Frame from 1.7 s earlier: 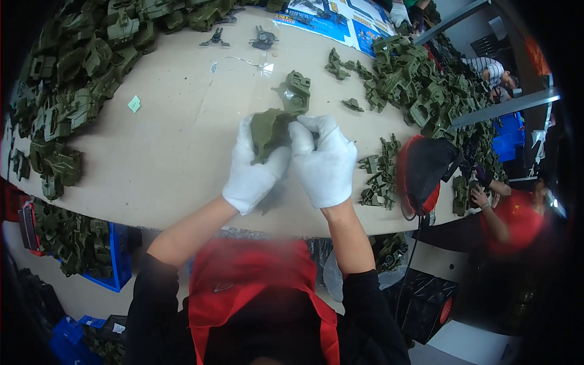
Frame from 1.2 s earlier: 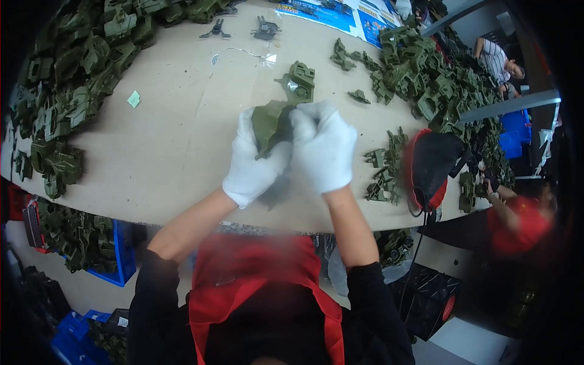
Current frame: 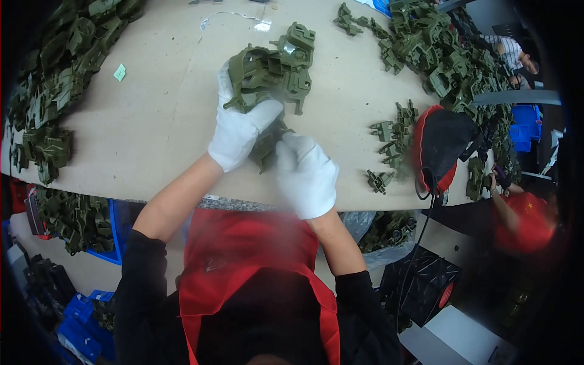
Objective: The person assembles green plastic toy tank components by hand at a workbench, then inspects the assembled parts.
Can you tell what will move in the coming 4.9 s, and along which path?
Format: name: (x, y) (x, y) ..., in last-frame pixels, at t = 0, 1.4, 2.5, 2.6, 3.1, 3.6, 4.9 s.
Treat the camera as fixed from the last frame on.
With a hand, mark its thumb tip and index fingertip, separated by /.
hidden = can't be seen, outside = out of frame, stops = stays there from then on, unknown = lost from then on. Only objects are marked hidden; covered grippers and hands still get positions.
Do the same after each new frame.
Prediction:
green tank body half: (256, 102) (248, 90) (304, 154) (316, 154) (317, 143) (312, 104) (308, 114)
green tank body matching half: (297, 66) (265, 80) (307, 135) (319, 132) (318, 125) (316, 92) (312, 101)
left hand: (276, 108)/(250, 65) (268, 85)/(267, 53) (297, 183)/(313, 117) (302, 179)/(313, 123) (314, 169)/(306, 117) (289, 123)/(280, 61) (281, 116)/(269, 63)
right hand: (283, 146)/(288, 143) (279, 85)/(276, 61) (317, 175)/(319, 114) (327, 181)/(336, 119) (316, 154)/(331, 111) (373, 113)/(360, 103) (353, 118)/(350, 99)

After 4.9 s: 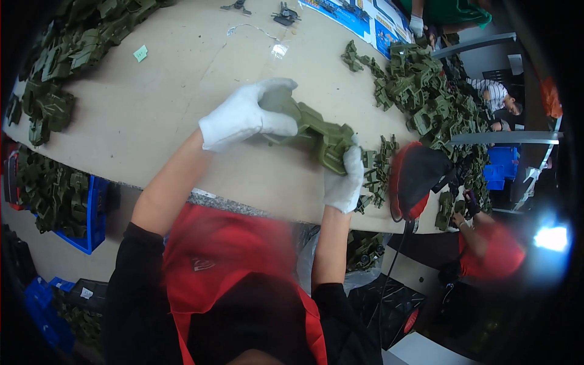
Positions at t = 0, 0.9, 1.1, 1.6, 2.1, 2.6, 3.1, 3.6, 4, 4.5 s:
green tank body half: (308, 133) (295, 129) (297, 120) (285, 126) (272, 107) (263, 109) hidden hidden hidden hidden
green tank body matching half: (314, 122) (300, 120) (300, 111) (299, 121) (286, 102) (276, 110) hidden hidden hidden hidden
green tank body half: hidden hidden hidden hidden hidden hidden hidden outside outside (288, 88)
green tank body matching half: hidden hidden hidden hidden hidden hidden hidden outside outside (303, 91)
left hand: (291, 130)/(282, 82) (288, 139)/(294, 93) (288, 135)/(291, 87) (300, 151)/(299, 100) (275, 87)/(265, 61) (275, 101)/(268, 70) (268, 90)/(256, 74) (280, 105)/(271, 87) (266, 86)/(254, 72) (293, 114)/(278, 90)
right hand: (345, 143)/(343, 126) (293, 130)/(299, 104) (296, 128)/(303, 96) (281, 152)/(298, 123) (273, 161)/(296, 106) (257, 160)/(284, 120) (448, 90)/(455, 91) outside outside (293, 117)/(300, 99)

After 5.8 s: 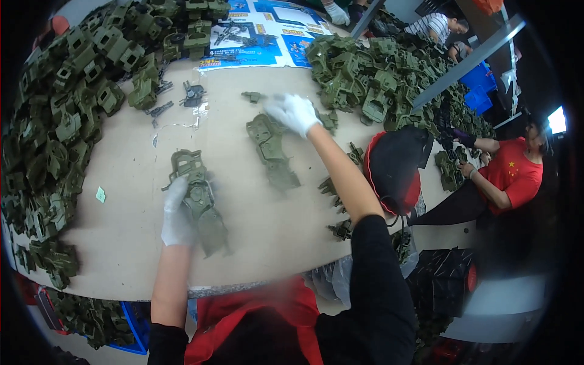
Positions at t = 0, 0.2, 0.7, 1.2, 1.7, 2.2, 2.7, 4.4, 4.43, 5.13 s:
green tank body half: (198, 201) (209, 204) (209, 205) (208, 208) (209, 205) (215, 203) (201, 194) stops
small green axle piece: (253, 96) (253, 96) (249, 113) (221, 169) (213, 173) (222, 171) (196, 155) (206, 154) (206, 153) (213, 158)
small green axle piece: hidden hidden hidden hidden hidden hidden (277, 120) (234, 217) (234, 216) (228, 216)
bunch of small green parts: (306, 111) (310, 143) (319, 145) stops
left hand: (176, 176)/(199, 169) (201, 187)/(213, 176) (209, 192)/(206, 165) (220, 200)/(200, 172) (224, 200)/(204, 173) (229, 201)/(209, 174) (193, 175)/(205, 167) (212, 200)/(207, 183) (211, 200)/(206, 184) (222, 208)/(204, 191)
right hand: (272, 110)/(275, 104) (283, 127)/(287, 116) (242, 132)/(242, 114) (224, 183)/(228, 163) (221, 177)/(227, 171) (224, 172)/(232, 170) (280, 117)/(282, 115) (236, 221)/(246, 224) (236, 221)/(246, 225) (227, 226)/(233, 229)

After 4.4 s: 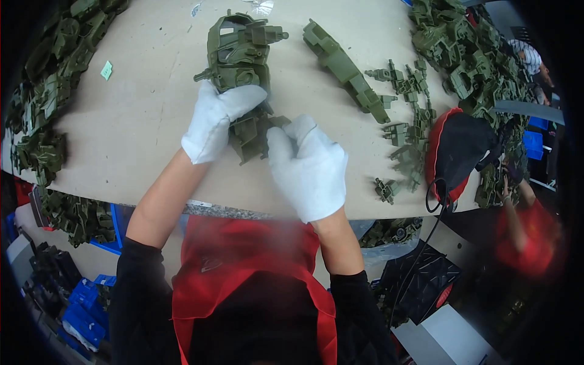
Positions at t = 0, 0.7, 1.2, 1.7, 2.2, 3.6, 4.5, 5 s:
green tank body half: (240, 87) (237, 83) (251, 80) (234, 72) (243, 74) (212, 79) (317, 157) (329, 140)
green tank body matching half: (346, 70) (346, 70) (350, 70) (314, 97) (311, 112) (236, 68) (323, 127) (334, 112)
small green axle piece: (265, 35) (272, 41) (268, 24) (241, 13) (254, 16) hidden hidden hidden
small green axle piece: (276, 123) (268, 121) (276, 113) (261, 104) (264, 107) hidden hidden hidden
left hand: (251, 95)/(250, 73) (263, 108)/(245, 80) (258, 64)/(263, 56) (215, 37)/(243, 41) (222, 38)/(257, 44) (225, 70)/(243, 41) (302, 171)/(307, 115) (301, 155)/(289, 90)
right hand: (276, 130)/(288, 139) (261, 134)/(269, 140) (351, 68)/(366, 62) (315, 105)/(329, 95) (330, 89)/(348, 68) (255, 121)/(279, 77) (323, 187)/(335, 127) (351, 140)/(368, 93)

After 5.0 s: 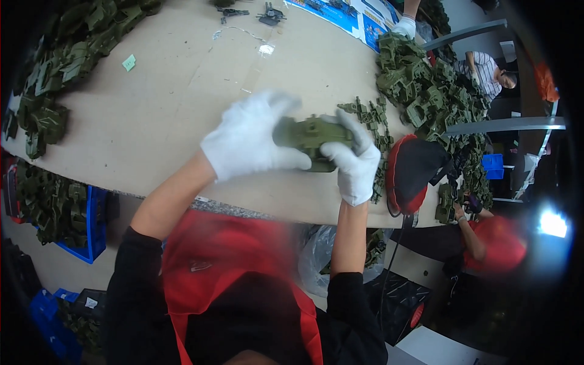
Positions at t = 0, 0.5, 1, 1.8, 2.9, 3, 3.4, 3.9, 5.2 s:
green tank body half: (312, 148) (278, 125) (289, 138) (280, 135) (304, 145) (366, 94) hidden hidden hidden
green tank body matching half: (314, 131) (281, 112) (295, 128) (287, 127) (302, 135) (365, 87) hidden hidden hidden
green tank body half: outside outside outside outside outside outside outside outside (258, 95)
green tank body matching half: outside outside outside outside outside outside outside outside (303, 99)
left hand: (290, 158)/(286, 109) (277, 129)/(265, 96) (285, 145)/(284, 96) (281, 147)/(285, 103) (270, 160)/(286, 114) (268, 131)/(266, 80) (264, 115)/(256, 85) (266, 110)/(265, 88) (264, 123)/(273, 71)
right hand: (328, 148)/(342, 116) (296, 118)/(310, 99) (289, 133)/(290, 115) (273, 154)/(288, 128) (337, 156)/(344, 124) (390, 117)/(396, 100) (473, 98)/(483, 104) outside (299, 126)/(298, 97)

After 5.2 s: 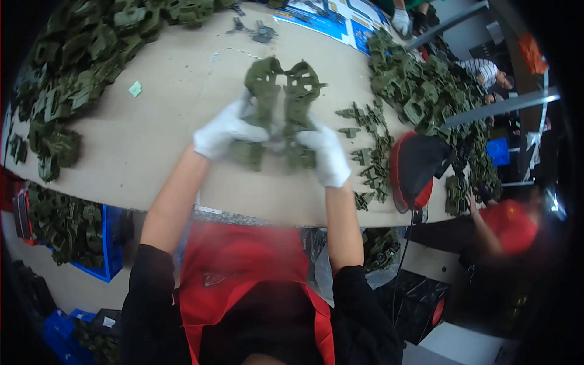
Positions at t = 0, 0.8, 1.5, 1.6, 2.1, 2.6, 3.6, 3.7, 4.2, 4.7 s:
green tank body half: (258, 111) (278, 131) (256, 131) (265, 137) (263, 131) (262, 128) (258, 129) (258, 127) (258, 138) (253, 131)
green tank body matching half: (300, 111) (271, 83) stops
small green axle piece: (349, 132) (348, 132) (294, 106) (289, 106) (284, 112) (280, 107) (272, 97) (270, 92) (272, 102) (271, 104)
small green axle piece: (348, 112) (348, 112) (348, 112) (348, 112) (348, 112) (348, 112) (343, 113) (338, 124) (275, 165) (270, 160)
left hand: (267, 137)/(270, 88) (260, 115)/(283, 117) (262, 130)/(258, 91) (275, 143)/(267, 100) (275, 147)/(267, 106) (275, 146)/(262, 108) (265, 121)/(259, 105) (263, 119)/(256, 103) (266, 141)/(253, 103) (264, 149)/(247, 114)
right hand: (299, 136)/(296, 110) (341, 143)/(346, 142) (303, 110)/(309, 104) (294, 115)/(303, 109) (290, 122)/(299, 117) (286, 114)/(294, 109) (345, 120)/(351, 109) (330, 134)/(336, 121) (282, 169)/(287, 163) (270, 174)/(274, 171)

